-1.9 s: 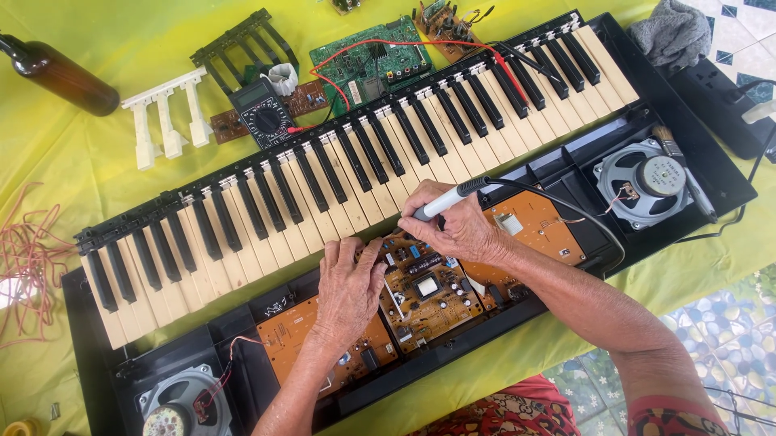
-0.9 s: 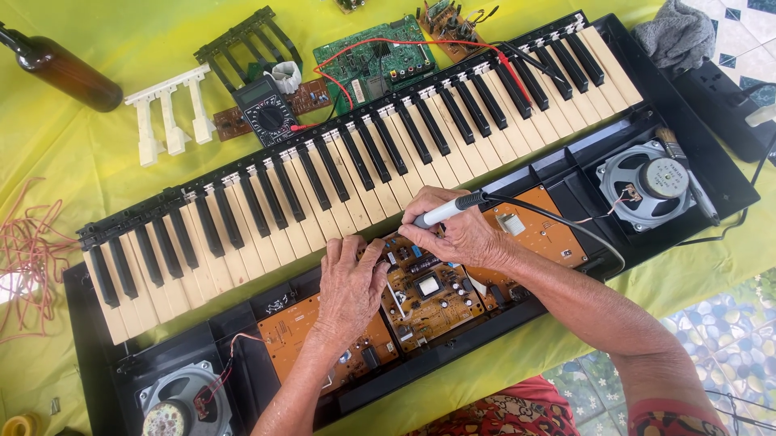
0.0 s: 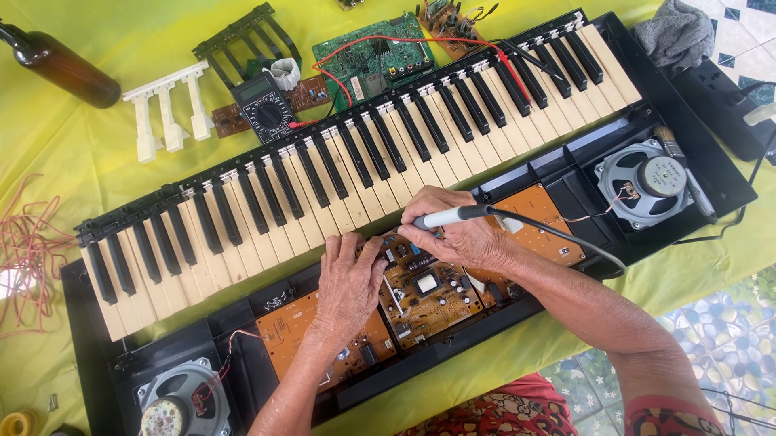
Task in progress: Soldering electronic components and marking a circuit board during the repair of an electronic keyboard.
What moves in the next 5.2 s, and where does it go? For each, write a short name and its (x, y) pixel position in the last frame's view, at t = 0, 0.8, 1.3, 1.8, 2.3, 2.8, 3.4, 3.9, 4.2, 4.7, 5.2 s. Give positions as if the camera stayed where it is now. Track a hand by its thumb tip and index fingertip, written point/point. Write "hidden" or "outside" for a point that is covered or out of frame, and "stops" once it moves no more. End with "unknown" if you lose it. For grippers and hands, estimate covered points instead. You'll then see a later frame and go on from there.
white and grey soldering iron: (441, 218) (437, 231) (426, 240) (428, 241) (437, 230) (440, 216) (440, 210) (439, 213) (454, 208) (446, 223) (431, 235)
left hand: (382, 261)/(379, 245) (382, 260)/(379, 247) (382, 261)/(379, 246) (383, 260)/(380, 246) (382, 260)/(379, 244) (380, 259)/(379, 245) (383, 259)/(380, 245) (383, 259)/(379, 245) (381, 260)/(378, 243) (368, 257)/(372, 245) (361, 265)/(372, 253)
right hand: (400, 222)/(401, 225) (393, 236)/(395, 237) (389, 241)/(391, 242) (391, 239)/(392, 242) (399, 229)/(404, 235) (403, 222)/(408, 226) (404, 221)/(409, 225) (403, 221)/(408, 226) (410, 211)/(413, 219) (397, 228)/(398, 230) (387, 242)/(389, 239)

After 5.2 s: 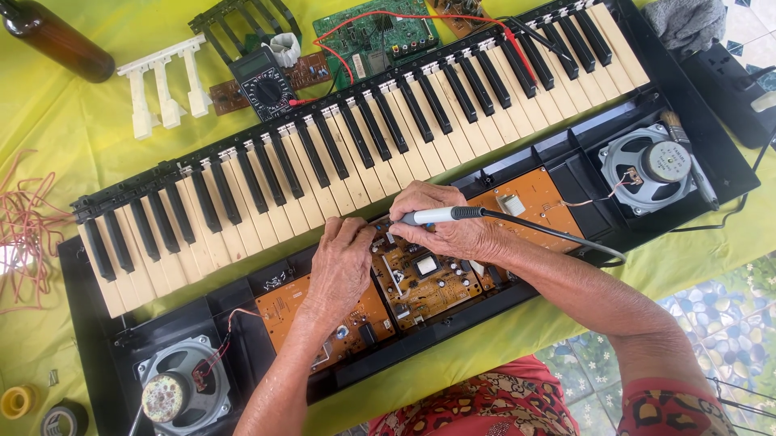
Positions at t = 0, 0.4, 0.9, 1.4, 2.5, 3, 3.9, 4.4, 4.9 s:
left hand: (361, 247)/(372, 235) (365, 243)/(372, 236) (366, 246)/(373, 238) (371, 249)/(377, 238) (365, 244)/(370, 228) (369, 243)/(374, 229) (395, 257)/(376, 226) stops

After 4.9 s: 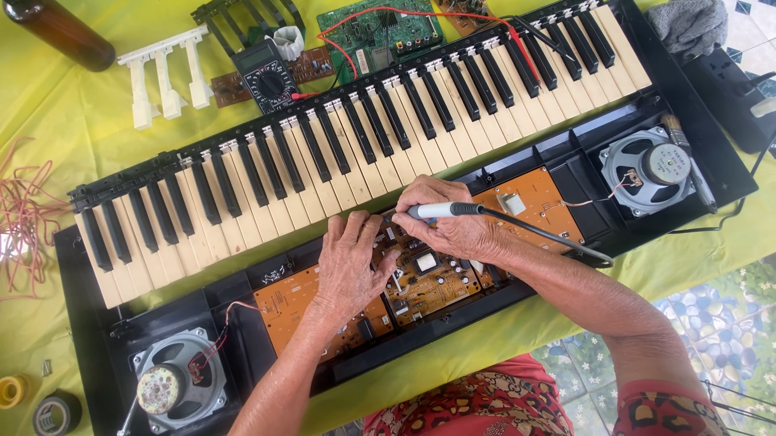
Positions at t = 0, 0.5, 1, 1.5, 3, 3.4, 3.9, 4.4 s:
white and grey soldering iron: (434, 211) (474, 198) (506, 227) (505, 227) (508, 226) (504, 228) (519, 227) (514, 230)
left hand: (393, 253)/(380, 223) (416, 297)/(377, 226) (407, 267)/(381, 224) stops
right hand: (394, 208)/(396, 212) (422, 214)/(428, 221) (455, 232)/(459, 243) (456, 229)/(460, 240) (458, 228)/(462, 239) (456, 229)/(461, 238) (466, 228)/(472, 239) (466, 230)/(474, 242)

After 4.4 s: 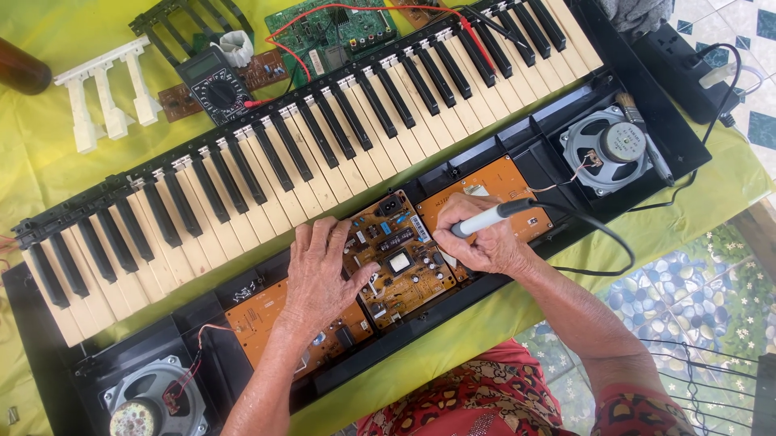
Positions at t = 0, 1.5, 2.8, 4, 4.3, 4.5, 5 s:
white and grey soldering iron: (479, 222) (471, 226) (468, 230) (465, 230) (463, 229) (469, 211) (436, 216)
right hand: (432, 225)/(441, 237) (422, 236)/(432, 243) (422, 238)/(428, 249) (421, 243)/(427, 251) (415, 240)/(433, 244) (421, 228)/(424, 232) (395, 227)/(402, 235)

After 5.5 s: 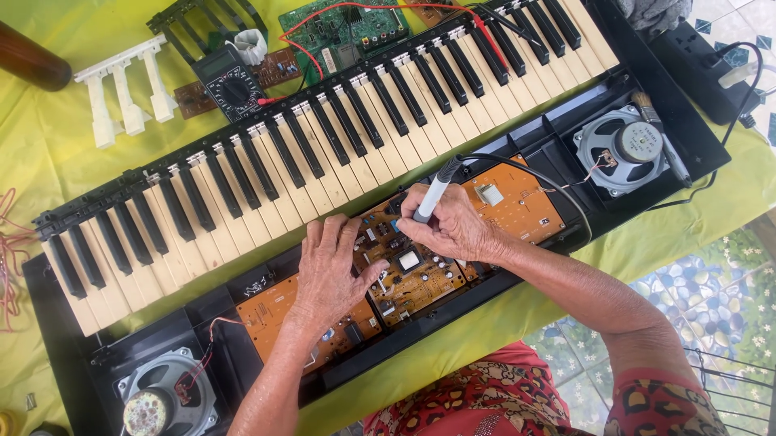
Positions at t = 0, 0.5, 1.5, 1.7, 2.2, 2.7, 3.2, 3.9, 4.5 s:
white and grey soldering iron: (433, 197) (436, 215) (433, 229) (433, 229) (428, 232) (425, 236) (423, 239) (426, 234) (429, 232)
left hand: (384, 263)/(359, 225) (369, 245)/(358, 226) stops
right hand: (398, 216)/(404, 221) (391, 228)/(397, 236) (389, 237)/(395, 246) (387, 237)/(394, 248) (384, 243)/(388, 251) (383, 249)/(385, 253) (380, 251)/(383, 257) (381, 248)/(385, 254) (388, 248)/(392, 254)

